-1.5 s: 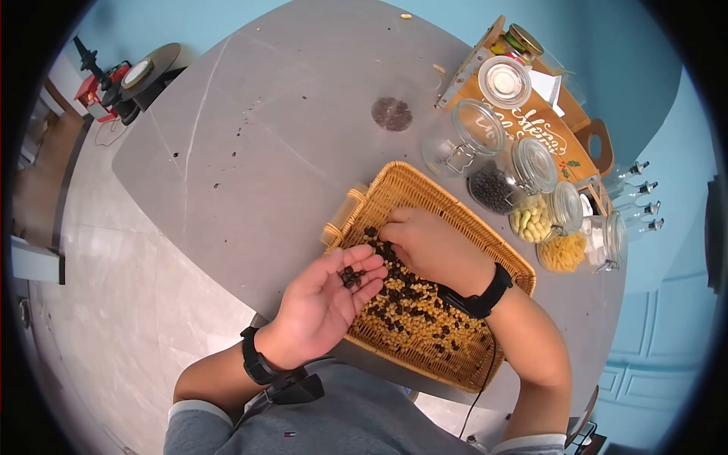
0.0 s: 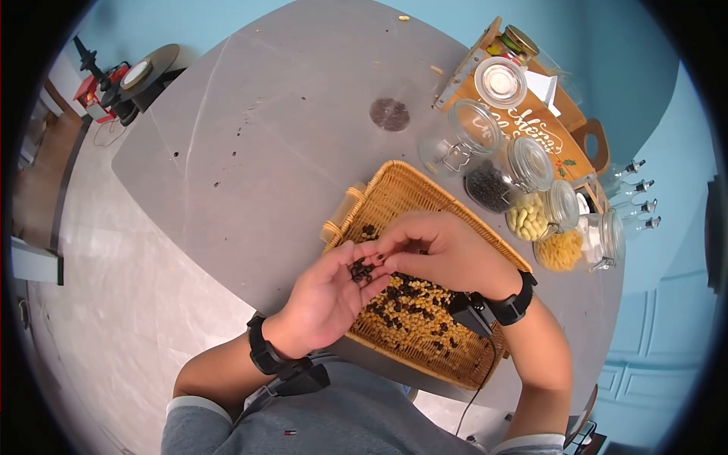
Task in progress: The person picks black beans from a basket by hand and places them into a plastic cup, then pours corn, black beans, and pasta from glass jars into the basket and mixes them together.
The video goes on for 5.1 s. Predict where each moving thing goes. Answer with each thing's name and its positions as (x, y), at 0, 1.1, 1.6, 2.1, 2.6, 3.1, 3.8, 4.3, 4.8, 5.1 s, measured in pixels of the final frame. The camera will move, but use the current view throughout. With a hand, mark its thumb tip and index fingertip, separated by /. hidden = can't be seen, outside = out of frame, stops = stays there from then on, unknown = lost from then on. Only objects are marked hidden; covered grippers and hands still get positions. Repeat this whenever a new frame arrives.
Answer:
right hand: (399, 254)/(393, 245) (428, 233)/(424, 222) (428, 239)/(423, 233) (434, 241)/(428, 233) (431, 246)/(431, 241) (422, 245)/(418, 232) (424, 251)/(422, 244) (421, 244)/(416, 233) (411, 246)/(409, 238) (401, 260)/(396, 247)

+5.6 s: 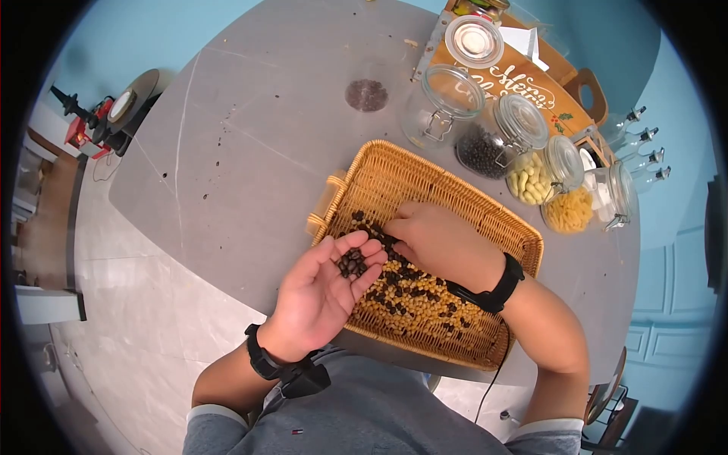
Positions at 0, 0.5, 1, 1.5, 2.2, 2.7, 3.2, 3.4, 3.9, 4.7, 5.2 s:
right hand: (403, 246)/(401, 238) (405, 246)/(400, 240) (388, 247)/(381, 236) (407, 245)/(401, 241) (393, 240)/(388, 228) (407, 245)/(405, 239) (394, 240)/(391, 233) (397, 248)/(393, 238) (388, 234)/(379, 226) (396, 239)/(396, 232) (399, 232)/(398, 227)

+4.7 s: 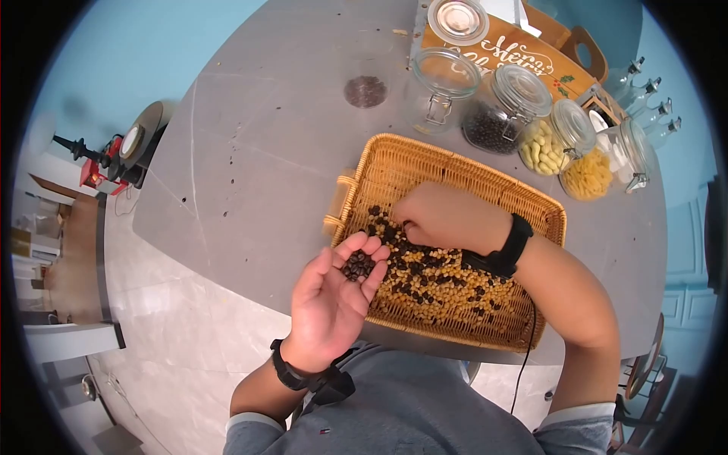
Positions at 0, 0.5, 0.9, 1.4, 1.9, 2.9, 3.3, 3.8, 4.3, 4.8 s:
handful of black beans: (358, 265) (362, 258) (359, 260) (360, 260) (362, 259) (352, 265) (348, 268) (361, 260) (424, 245) (459, 152)
right hand: (413, 229)/(413, 222) (414, 221)/(413, 216) (408, 224)/(404, 219) (411, 235)/(403, 227) (406, 226)/(400, 219) (394, 242)/(391, 237) (404, 232)/(399, 228) (377, 239)/(369, 236) (436, 209)/(412, 206) (468, 110)/(452, 120)

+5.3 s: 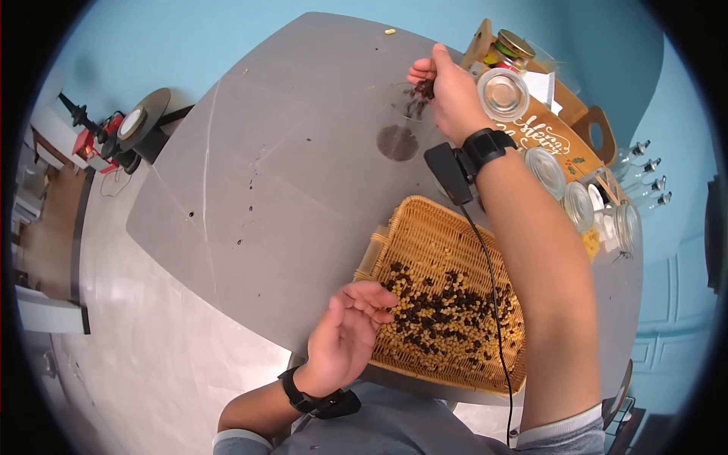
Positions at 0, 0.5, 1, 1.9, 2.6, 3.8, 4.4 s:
handful of black beans: (421, 94) (399, 148) hidden hidden hidden hidden hidden
handful of black beans: hidden hidden hidden (398, 306) (384, 314) (389, 315) (401, 309)
left hand: (327, 296)/(375, 289) (318, 296)/(364, 285) (317, 300)/(354, 289) (371, 283)/(414, 278) (350, 295)/(392, 285) (359, 295)/(399, 289) (372, 287)/(411, 283)
right hand: (438, 47)/(415, 65) (414, 90)/(409, 91) (406, 277)/(400, 274) (425, 295)/(413, 289) (428, 269)/(423, 264) (433, 289)/(433, 283) (423, 301)/(417, 297)

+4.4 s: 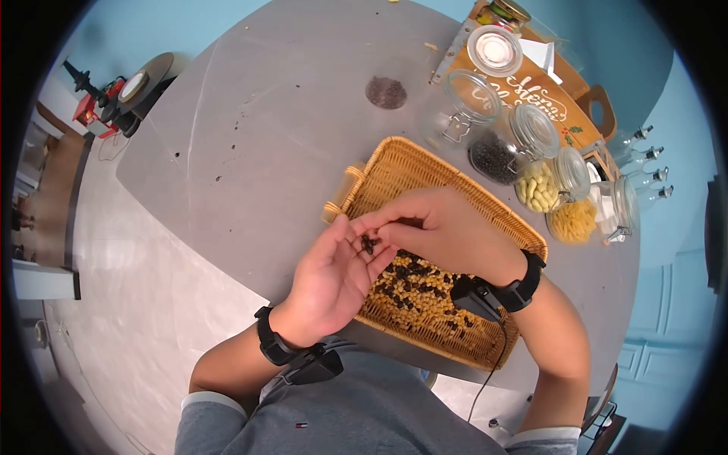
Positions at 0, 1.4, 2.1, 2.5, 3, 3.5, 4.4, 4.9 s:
handful of black beans: (369, 243) (343, 245) (343, 250) (329, 242) (333, 245) (340, 251) (347, 254) (358, 252)
left hand: (338, 215)/(381, 216) (308, 220)/(356, 217) (307, 223)/(356, 220) (285, 215)/(339, 209) (288, 219)/(344, 213) (301, 223)/(353, 220) (305, 225)/(359, 224) (321, 223)/(372, 224)
right hand: (392, 234)/(385, 229) (395, 230)/(391, 226) (381, 240)/(377, 232) (386, 245)/(379, 238) (392, 237)/(387, 231) (408, 223)/(404, 217) (410, 246)/(406, 244) (420, 230)/(417, 222)

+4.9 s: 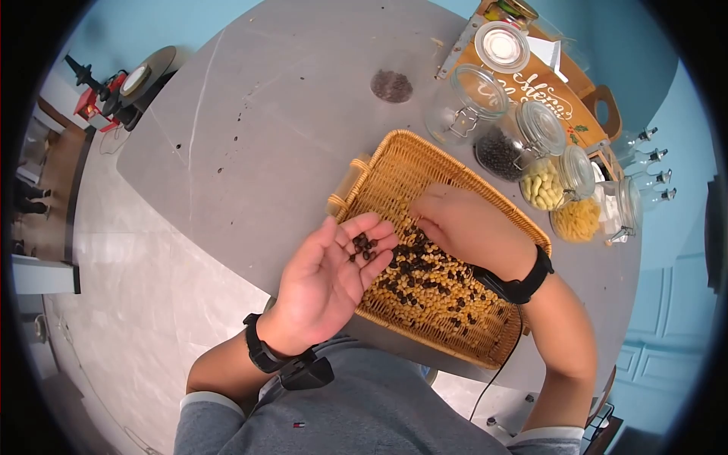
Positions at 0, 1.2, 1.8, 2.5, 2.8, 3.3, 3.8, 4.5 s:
handful of black beans: (363, 246) (375, 241) (381, 238) (374, 237) (376, 237) (384, 235) (380, 233) (377, 232)
left hand: (326, 215)/(378, 218) (342, 209)/(387, 216) (352, 207)/(393, 214) (339, 207)/(384, 213) (343, 206)/(385, 212) (352, 202)/(393, 211) (350, 201)/(390, 210) (345, 203)/(389, 206)
right hand: (425, 225)/(423, 216) (433, 239)/(428, 233) (421, 224)/(417, 214) (427, 235)/(423, 229) (425, 237)/(421, 230) (425, 232)/(420, 223) (428, 223)/(425, 216) (419, 245)/(414, 238)

